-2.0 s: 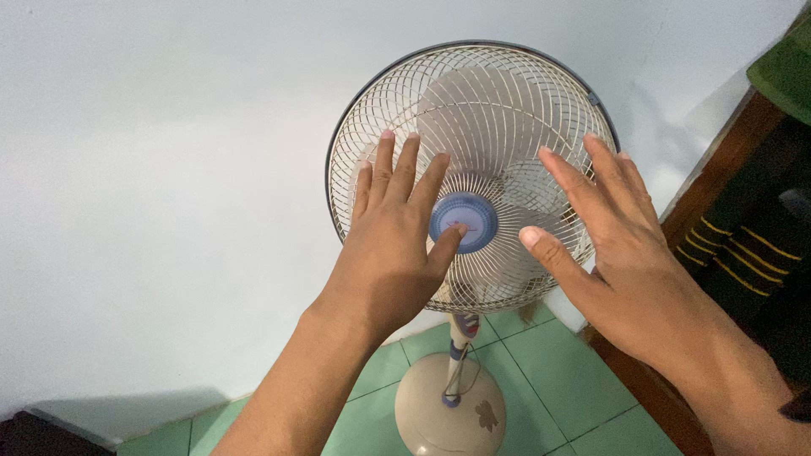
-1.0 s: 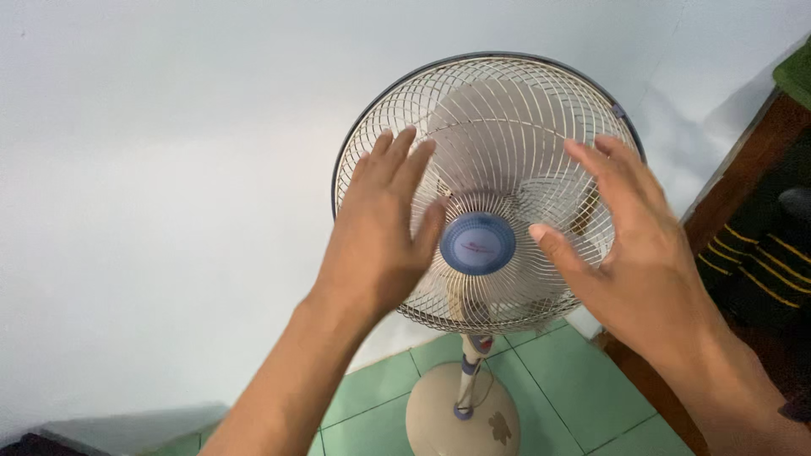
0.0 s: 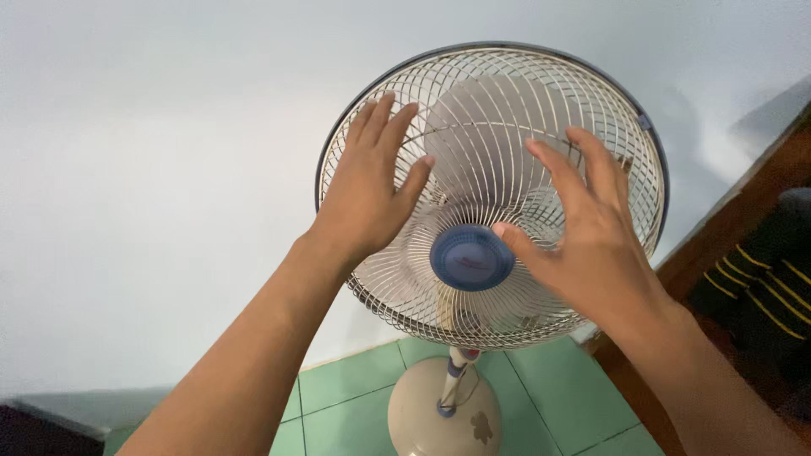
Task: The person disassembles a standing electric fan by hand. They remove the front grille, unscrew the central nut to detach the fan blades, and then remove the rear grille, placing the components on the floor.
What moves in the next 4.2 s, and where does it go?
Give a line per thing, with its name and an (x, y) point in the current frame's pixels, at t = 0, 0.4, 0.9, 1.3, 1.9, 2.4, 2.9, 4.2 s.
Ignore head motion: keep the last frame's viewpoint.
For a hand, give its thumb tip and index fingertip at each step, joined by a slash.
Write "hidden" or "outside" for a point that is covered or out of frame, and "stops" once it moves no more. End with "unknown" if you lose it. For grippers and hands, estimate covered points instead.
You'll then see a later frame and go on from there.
white wire front fan grille with blue cap: (475, 244) (475, 244) (475, 244) (475, 244) (479, 258) (482, 266) (477, 277) (362, 363)
left hand: (428, 163)/(410, 108) (433, 175)/(417, 119) (391, 91)/(389, 82) (395, 91)/(394, 90) (412, 95)/(402, 104) (420, 97)/(405, 107) (409, 98)/(392, 106) (372, 261)/(368, 291)
right hand: (499, 238)/(533, 148) (496, 223)/(525, 133) (488, 196)/(513, 117) (483, 182)/(514, 115) (483, 166)/(517, 126) (490, 173)/(527, 133) (492, 168)/(527, 139) (444, 274)/(456, 212)

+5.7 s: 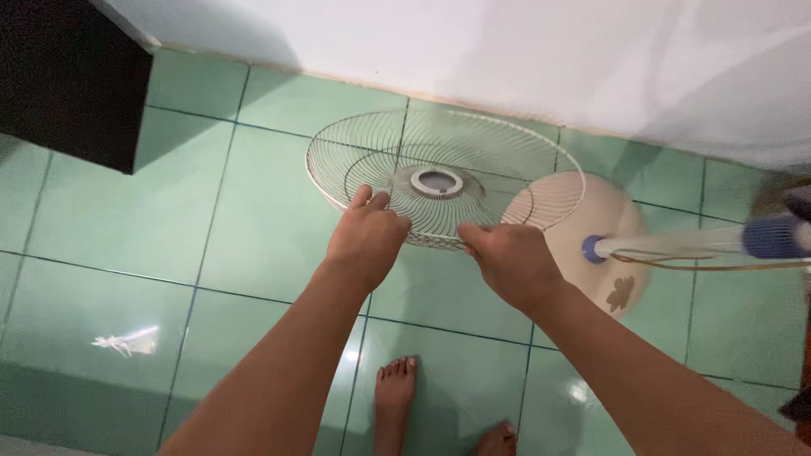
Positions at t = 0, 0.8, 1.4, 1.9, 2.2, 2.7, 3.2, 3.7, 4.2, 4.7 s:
white wire front fan grille with blue cap: (441, 180) (444, 166) (453, 162) (447, 175) (445, 188) (445, 188) (445, 188) hidden hidden hidden
left hand: (387, 237)/(395, 237) (398, 259)/(402, 259) (403, 277)/(405, 268) (420, 271)/(426, 256) (443, 250)/(449, 228) (584, 285)/(616, 223) unknown
right hand: (467, 245)/(472, 241) (475, 248)/(470, 243) (476, 273)/(464, 260) (486, 293)/(477, 288) (484, 276)/(482, 269) (666, 290)/(658, 260) unknown

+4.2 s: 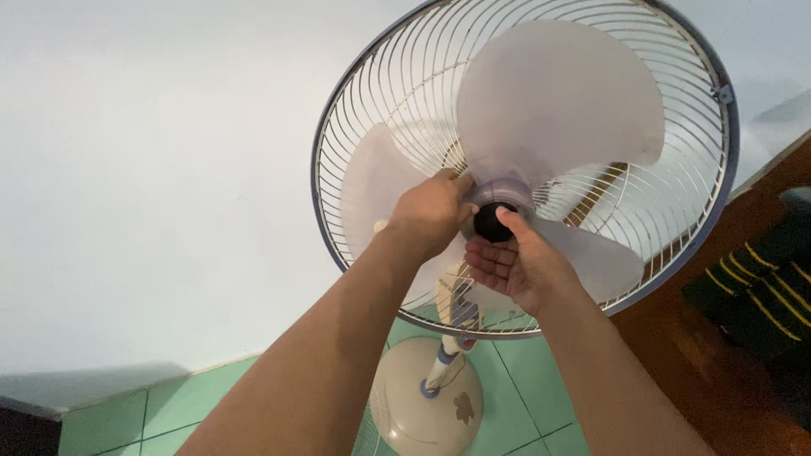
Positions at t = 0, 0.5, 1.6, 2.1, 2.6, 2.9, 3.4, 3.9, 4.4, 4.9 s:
black round blade nut: (495, 222) (498, 214) (507, 212) (506, 213) (511, 220) (511, 217) (510, 217) (510, 216) (513, 213) (517, 214)
translucent three-blade fan propeller: (498, 210) (501, 204) (507, 202) (508, 203) (511, 211) (512, 205) stops
right hand: (504, 213)/(483, 236) (475, 230)/(517, 250) (482, 236)/(523, 243) (530, 210)/(494, 241) (492, 224)/(500, 266) (533, 214)/(501, 238) (504, 217)/(505, 254) (492, 227)/(528, 229) (491, 228)/(534, 225) (488, 230)/(536, 231)

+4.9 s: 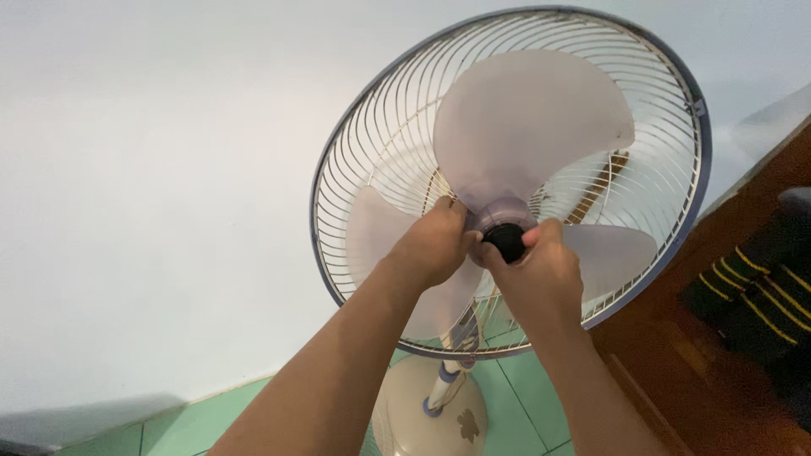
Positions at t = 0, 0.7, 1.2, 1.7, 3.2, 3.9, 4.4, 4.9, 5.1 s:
black round blade nut: (504, 242) (505, 245) (504, 243) (508, 241) (503, 242) (494, 235) stops
translucent three-blade fan propeller: (504, 229) (505, 232) (504, 230) (506, 229) (502, 230) (494, 224) stops
left hand: (475, 237)/(461, 217) (478, 239)/(464, 216) (476, 237)/(462, 215) (479, 235)/(464, 211) (474, 235)/(459, 215) (467, 230)/(455, 213) stops
right hand: (482, 251)/(528, 249) (503, 236)/(509, 268) (484, 252)/(525, 249) (489, 242)/(538, 233) (494, 240)/(509, 279) (485, 232)/(491, 267) (515, 224)/(503, 260) (484, 236)/(506, 249) (515, 228)/(482, 244)

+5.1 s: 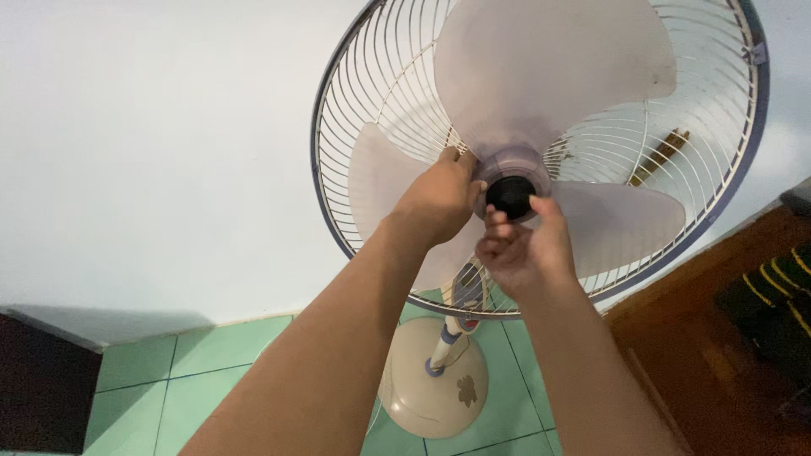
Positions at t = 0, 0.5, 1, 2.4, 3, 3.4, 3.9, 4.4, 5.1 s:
right hand: (536, 195)/(495, 207) (499, 195)/(513, 232) (500, 200)/(508, 245) (508, 181)/(500, 225) (544, 192)/(488, 209) (487, 188)/(535, 203) (527, 181)/(500, 193) (484, 193)/(536, 202) (501, 196)/(539, 215)

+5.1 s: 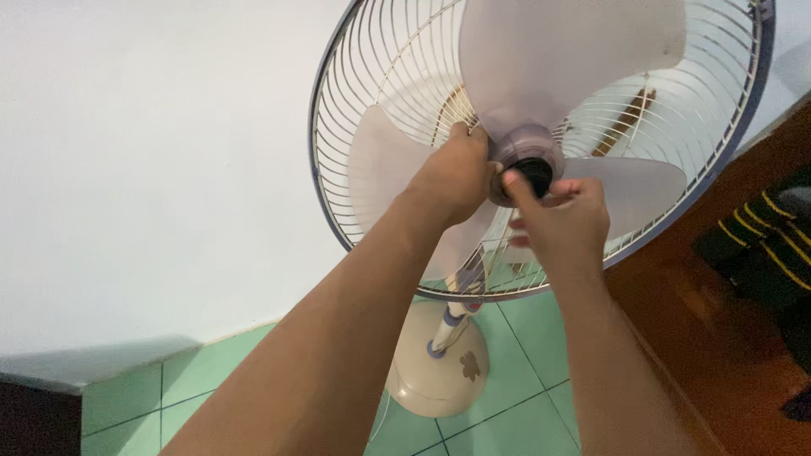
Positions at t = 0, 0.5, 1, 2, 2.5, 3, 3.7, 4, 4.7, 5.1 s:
black round blade nut: (530, 176) (541, 187) (528, 206) (445, 248) (377, 292) (345, 201) (410, 82) hidden hidden hidden
translucent three-blade fan propeller: (526, 162) (530, 162) (523, 166) (506, 165) (506, 165) (499, 163) (505, 172) (517, 164) stops
left hand: (497, 168)/(479, 144) (498, 166)/(479, 142) (489, 169)/(476, 148) (428, 223)/(461, 217) (348, 262)/(390, 252) (330, 148)/(333, 154) (434, 33)/(453, 51) (456, 80)/(450, 43) (492, 100)/(494, 79) (509, 144)/(513, 136)
right hand: (514, 176)/(550, 190) (568, 190)/(532, 205) (538, 217)/(510, 224) (457, 296)/(465, 237) (436, 320)/(434, 265) (505, 171)/(545, 148) (478, 160)/(555, 140) (473, 154)/(554, 144) (474, 156)/(553, 140) (476, 155)/(546, 135)

